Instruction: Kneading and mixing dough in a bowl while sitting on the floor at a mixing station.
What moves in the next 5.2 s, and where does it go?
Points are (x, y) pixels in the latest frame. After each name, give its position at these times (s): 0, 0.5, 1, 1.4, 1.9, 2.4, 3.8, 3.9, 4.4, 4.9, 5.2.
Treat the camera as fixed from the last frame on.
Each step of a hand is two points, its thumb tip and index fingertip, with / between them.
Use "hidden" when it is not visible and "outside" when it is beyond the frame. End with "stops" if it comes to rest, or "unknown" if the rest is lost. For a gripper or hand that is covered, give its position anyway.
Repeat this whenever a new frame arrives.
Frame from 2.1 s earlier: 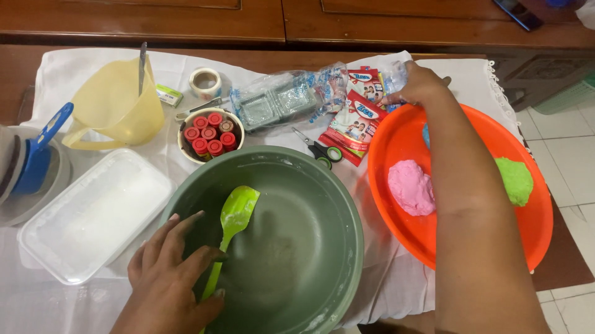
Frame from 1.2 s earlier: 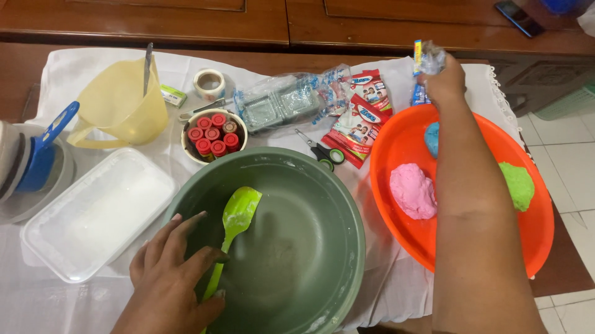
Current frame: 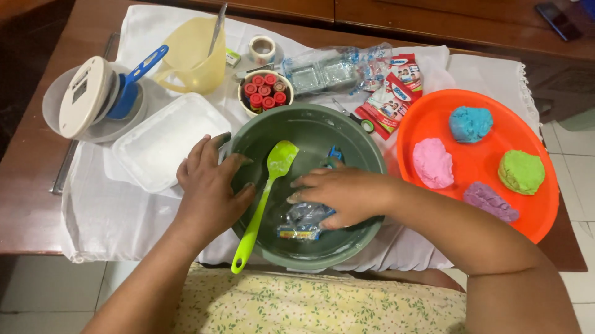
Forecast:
full red milk sachet: (387, 106) (385, 108) (397, 84) (428, 38) (445, 74) (456, 73) stops
bunch of empty red sachets: (402, 71) (402, 71) (402, 71) (402, 71) (402, 71) (391, 72) (392, 68) (393, 67) (425, 19) (302, 154) (309, 189)
left hand: (249, 190)/(249, 166) (248, 188)/(246, 158) (248, 189)/(244, 158) (248, 191)/(245, 160) (246, 195)/(246, 163) (249, 196)/(249, 163) (252, 200)/(252, 165) (254, 199)/(251, 164) (251, 189)/(246, 157) (247, 181)/(247, 154) (263, 206)/(269, 179)
right hand: (324, 225)/(300, 199) (398, 90)/(403, 84) (411, 73)/(422, 74) (454, 34)/(460, 26) (477, 77)/(497, 65) (376, 97)/(387, 74) (389, 80)/(389, 72) (390, 75)/(392, 72) (429, 55)/(419, 31) (319, 171)/(305, 156) (302, 204)/(319, 192)

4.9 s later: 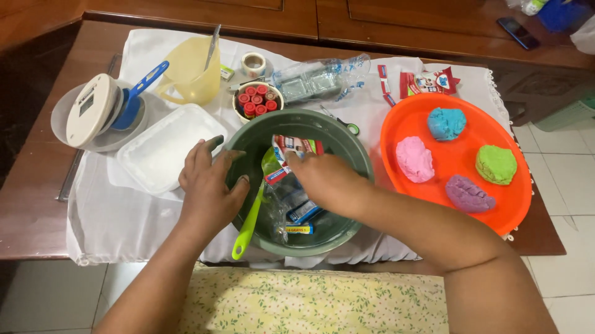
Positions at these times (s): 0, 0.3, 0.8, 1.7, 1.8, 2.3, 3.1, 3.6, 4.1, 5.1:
full red milk sachet: (429, 83) (429, 83) (429, 83) (429, 83) (429, 83) (429, 83) (413, 88) (400, 52) (361, 91) (358, 89)
bunch of empty red sachets: (293, 153) (301, 184) stops
torn red sachet strips: (385, 85) (385, 85) (385, 85) (373, 81) (380, 60) (322, 75) (288, 155) stops
cup of red-capped bottles: (258, 102) (258, 102) (258, 102) (258, 102) (258, 102) (258, 102) (258, 102) (258, 102) (258, 102) (244, 90)
left hand: (244, 181)/(243, 157) (260, 204)/(264, 179) (255, 206)/(258, 177) (254, 205)/(258, 175) (254, 207)/(257, 176) (255, 210)/(257, 179) (251, 207)/(256, 173) (254, 203)/(255, 172) (247, 199)/(246, 169) (255, 213)/(245, 205)
right hand: (309, 169)/(295, 156) (296, 199)/(310, 189) (385, 105)/(387, 107) (384, 87)/(385, 89) (387, 72)/(387, 71) (324, 82)/(325, 75) (425, 83)/(446, 91) (420, 51)/(422, 45) (383, 71)/(384, 65) (271, 77)/(270, 80)

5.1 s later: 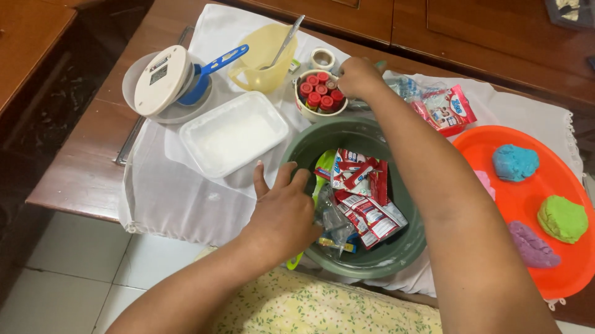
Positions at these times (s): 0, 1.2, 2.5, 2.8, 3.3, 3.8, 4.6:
cup of red-capped bottles: (321, 94) (380, 202) (375, 204) stops
blue strainer: (198, 85) (198, 85) (192, 92) (191, 93) (202, 77) (343, 129) (342, 164)
white round kitchen scale: (163, 80) (163, 80) (161, 74) (157, 65) (150, 60) (172, 88) (178, 85)
left hand: (310, 228)/(300, 216) (334, 251)/(335, 245) (151, 95)/(155, 105) (144, 91)/(147, 99) (138, 88)/(141, 92) (171, 116)/(166, 113) (138, 101)/(142, 109)
right hand: (344, 81)/(340, 83) (389, 170)/(391, 166) (234, 69)/(230, 70) (228, 85)/(225, 75) (239, 78)/(237, 62) (393, 149)/(392, 127) (338, 107)/(341, 102)

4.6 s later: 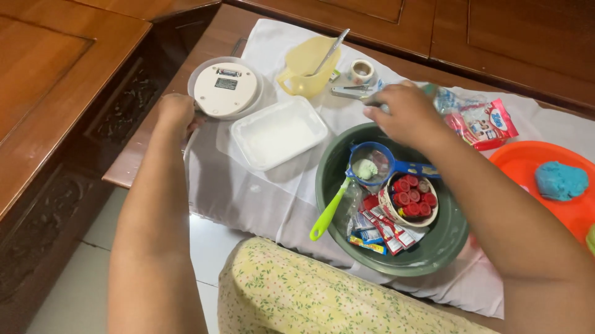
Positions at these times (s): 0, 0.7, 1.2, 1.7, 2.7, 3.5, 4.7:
white round kitchen scale: (226, 88) (193, 68) (229, 100) (234, 111) stops
clear round plastic bowl: (225, 90) (191, 69) (228, 103) (234, 114) stops
white rectangular plastic container: (279, 133) (252, 126) (235, 150) stops
yellow jug with metal spoon: (311, 67) (311, 67) (303, 66) (308, 64) (397, 208) (360, 211) (343, 183)
lime green spatula: (335, 203) (335, 203) (335, 203) (335, 203) (335, 191) (318, 176) (311, 137)
large gray-green basin: (392, 199) (392, 199) (392, 199) (392, 199) (392, 199) (392, 199) (388, 183)
left hand: (192, 100)/(195, 107) (162, 87)/(158, 88) (180, 106)/(189, 114) (182, 102)/(182, 105) (312, 214)/(324, 181) (306, 189)/(304, 164) (311, 163)/(312, 160)
right hand: (369, 110)/(372, 106) (291, 106)/(295, 105) (328, 57)/(335, 50) (320, 78)/(329, 74) (421, 217)/(426, 209) (399, 199)/(380, 186) (456, 202)/(454, 195)

